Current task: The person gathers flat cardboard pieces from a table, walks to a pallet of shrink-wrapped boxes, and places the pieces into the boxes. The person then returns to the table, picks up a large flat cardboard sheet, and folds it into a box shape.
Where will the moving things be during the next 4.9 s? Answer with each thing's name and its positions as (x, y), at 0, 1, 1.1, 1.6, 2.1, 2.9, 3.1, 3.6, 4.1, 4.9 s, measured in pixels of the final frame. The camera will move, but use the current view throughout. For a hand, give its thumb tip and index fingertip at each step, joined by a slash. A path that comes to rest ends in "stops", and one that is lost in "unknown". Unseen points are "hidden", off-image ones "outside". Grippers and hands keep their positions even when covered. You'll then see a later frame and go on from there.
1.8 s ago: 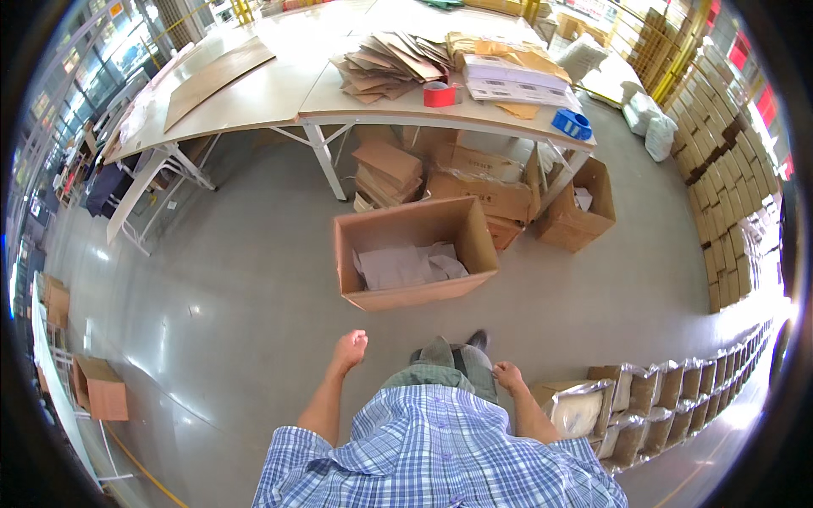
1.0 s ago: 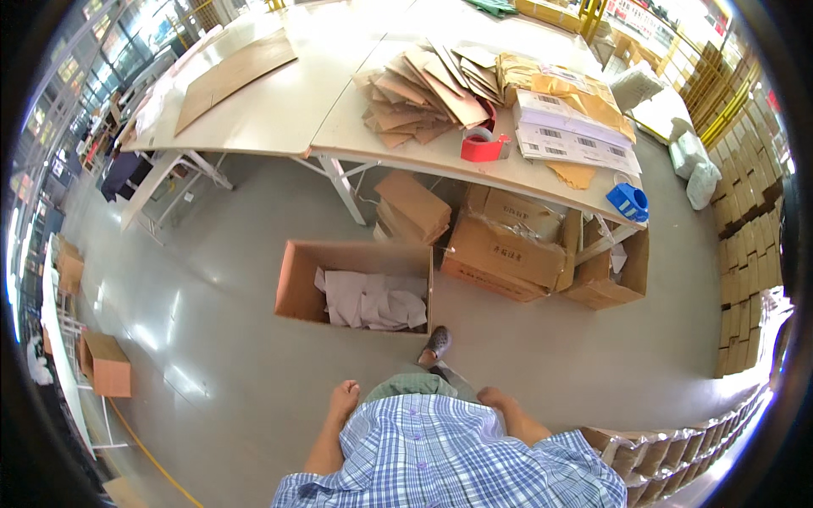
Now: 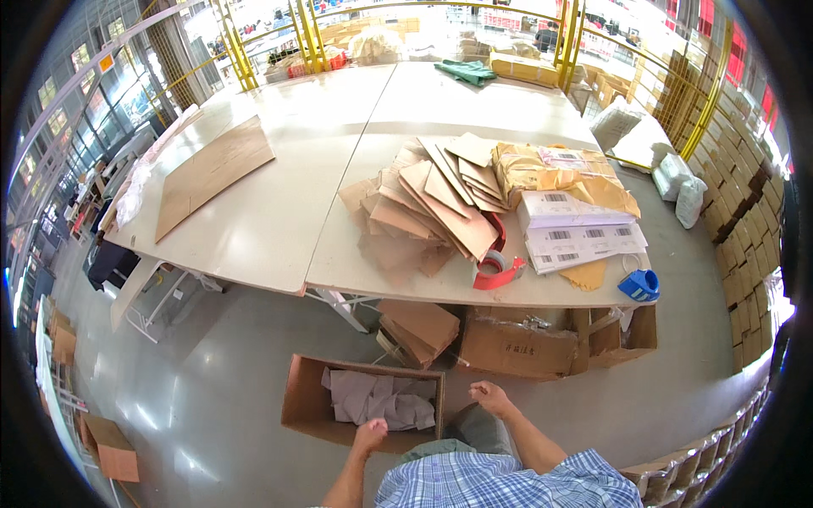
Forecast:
stack of flat cardboard pieces: (447, 193) (448, 197) (445, 198) (442, 195) (443, 195) (453, 181) (448, 184) (443, 158) (414, 157) (393, 316)
left hand: (384, 425)/(385, 427) (458, 249)/(454, 258) (461, 248)/(458, 258) (470, 229)/(454, 236) (447, 229)/(440, 224) (439, 190)/(439, 194) (440, 193)/(434, 197) (441, 170)/(429, 168) (402, 215)/(392, 203) (375, 379)/(368, 354)
right hand: (471, 393)/(471, 390) (454, 186)/(466, 163) (451, 186)/(464, 163) (462, 171)/(473, 157) (461, 169)/(467, 168) (474, 170)/(474, 176) (464, 178)/(484, 180) (465, 143)/(468, 144) (441, 154)/(439, 150) (424, 364)/(430, 311)

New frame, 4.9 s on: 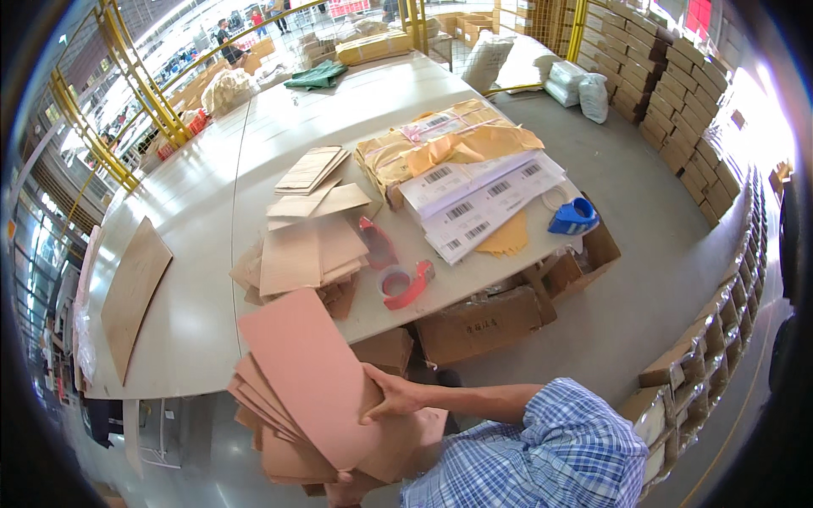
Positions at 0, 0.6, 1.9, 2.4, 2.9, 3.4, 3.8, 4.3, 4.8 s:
stack of flat cardboard pieces: (318, 387) (341, 448) (360, 459) (350, 470) (202, 390) (215, 337) (202, 339) (232, 331) (230, 402)
left hand: (335, 448)/(324, 421) outside/(313, 481) (356, 486)/(330, 456) (358, 489)/(345, 465) (227, 405)/(211, 407) (245, 349)/(235, 358) (216, 356)/(210, 365) (234, 347)/(217, 347) (239, 416)/(226, 421)
right hand: (365, 423)/(350, 365) (398, 468)/(373, 419) (412, 475)/(377, 423) (392, 465)/(354, 424) (428, 404)/(424, 371) (432, 349)/(421, 330) (410, 360)/(396, 345) (413, 364)/(400, 343) (321, 255)/(315, 234)

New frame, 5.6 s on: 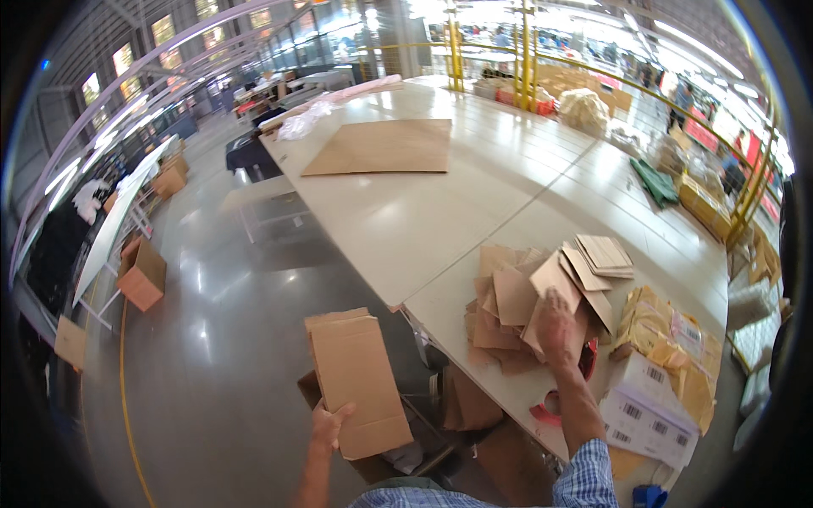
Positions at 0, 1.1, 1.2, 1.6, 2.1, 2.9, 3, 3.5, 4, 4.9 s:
stack of flat cardboard pieces: (357, 384) (291, 410) (284, 415) (286, 488) outside hidden hidden hidden hidden hidden
left hand: (354, 404)/(344, 391) (267, 431)/(295, 423) (270, 441)/(290, 428) outside/(267, 489) outside unknown
right hand: (546, 309)/(549, 290) (316, 471)/(293, 452) (313, 481)/(290, 464) (307, 499)/(312, 464) outside/(273, 505) outside outside unknown

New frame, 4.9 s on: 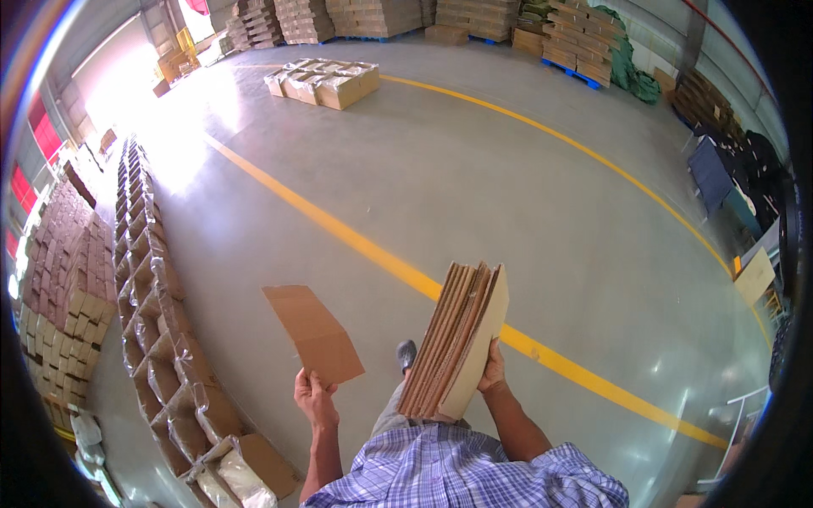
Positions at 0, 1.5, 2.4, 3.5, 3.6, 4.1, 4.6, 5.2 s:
stack of flat cardboard pieces: (457, 340) (449, 79) (399, 45) (384, 37) (384, 37) (388, 30) (377, 26) (369, 28)
flat cardboard piece: (314, 334) (381, 133) (351, 83) (337, 85) stops
flat cardboard piece: hidden hidden hidden (379, 48) (378, 49) (359, 70) stops
left hand: (313, 371)/(315, 366) (372, 107)/(372, 111) (346, 68)/(348, 69) (374, 30)/(377, 33) (375, 32)/(375, 35) (354, 55)/(352, 58) (369, 26)/(373, 27) (365, 27)/(364, 28)
right hand: (497, 338)/(472, 331) (461, 76)/(453, 79) (407, 38)/(404, 42) (392, 31)/(387, 36) (391, 32)/(387, 37) (393, 24)/(391, 27) (383, 23)/(381, 27) (373, 24)/(370, 28)

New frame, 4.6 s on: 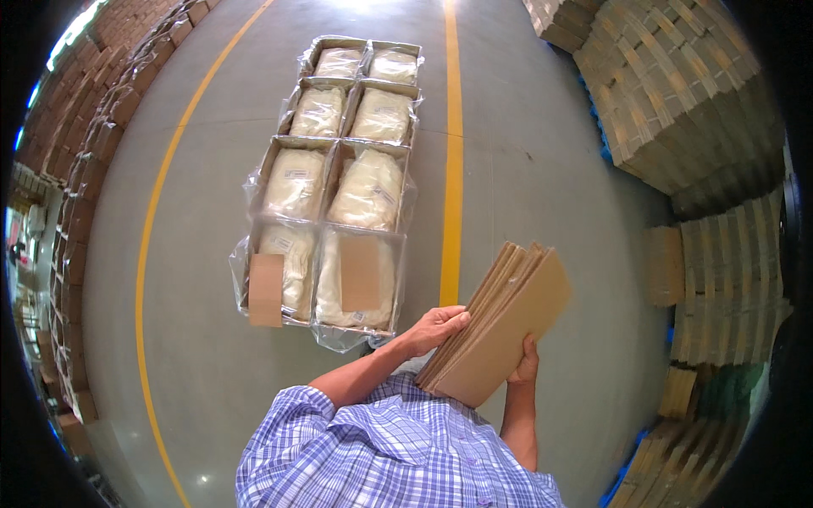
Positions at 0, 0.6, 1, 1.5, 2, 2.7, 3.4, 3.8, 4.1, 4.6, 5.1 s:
stack of flat cardboard pieces: (498, 325) (521, 245) (525, 220) (517, 146) (501, 97) (471, 65) (440, 57) (444, 58) (444, 62) (446, 69) (437, 39)
flat cardboard piece: hidden (478, 233) (409, 208) (390, 182) stops
left hand: (464, 317)/(475, 319) (491, 254)/(490, 248) (407, 223)/(401, 213) (444, 191)/(438, 189) (469, 107)/(478, 114) (453, 67)/(459, 75) (431, 65)/(426, 61) (428, 59)/(427, 56) (418, 63)/(423, 64) (424, 64)/(428, 66) (418, 14)/(414, 10)
right hand: (530, 337)/(521, 319) (551, 248)/(534, 236) (557, 220)/(542, 213) (546, 143)/(533, 141) (525, 97)/(509, 98) (495, 69)/(474, 70) (460, 56)/(440, 59) (453, 63)/(435, 66) (451, 71)/(436, 72) (442, 59)/(429, 65) (445, 47)/(423, 54)

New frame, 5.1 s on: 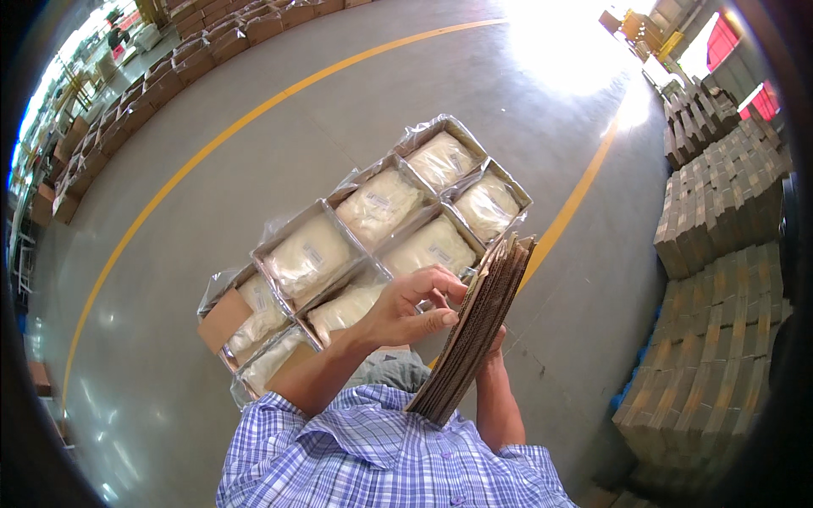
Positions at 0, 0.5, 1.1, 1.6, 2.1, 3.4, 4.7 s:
stack of flat cardboard pieces: (475, 328) (475, 332) (477, 321) (523, 332) (523, 322) (571, 243) (591, 204)
flat cardboard piece: (470, 295) (457, 282) (365, 272) (301, 270) (300, 244) stops
left hand: (452, 319)/(464, 294) (435, 300)/(443, 249) (354, 293)/(316, 263) (336, 300)/(331, 298) (471, 327)/(475, 327) (465, 221)/(461, 220) (600, 198)/(591, 189)
right hand: (496, 313)/(469, 299) (504, 323)/(477, 306) (512, 330)/(492, 313) (555, 348)/(542, 333) (554, 337)/(540, 324) (593, 242)/(583, 239) (609, 201)/(589, 196)

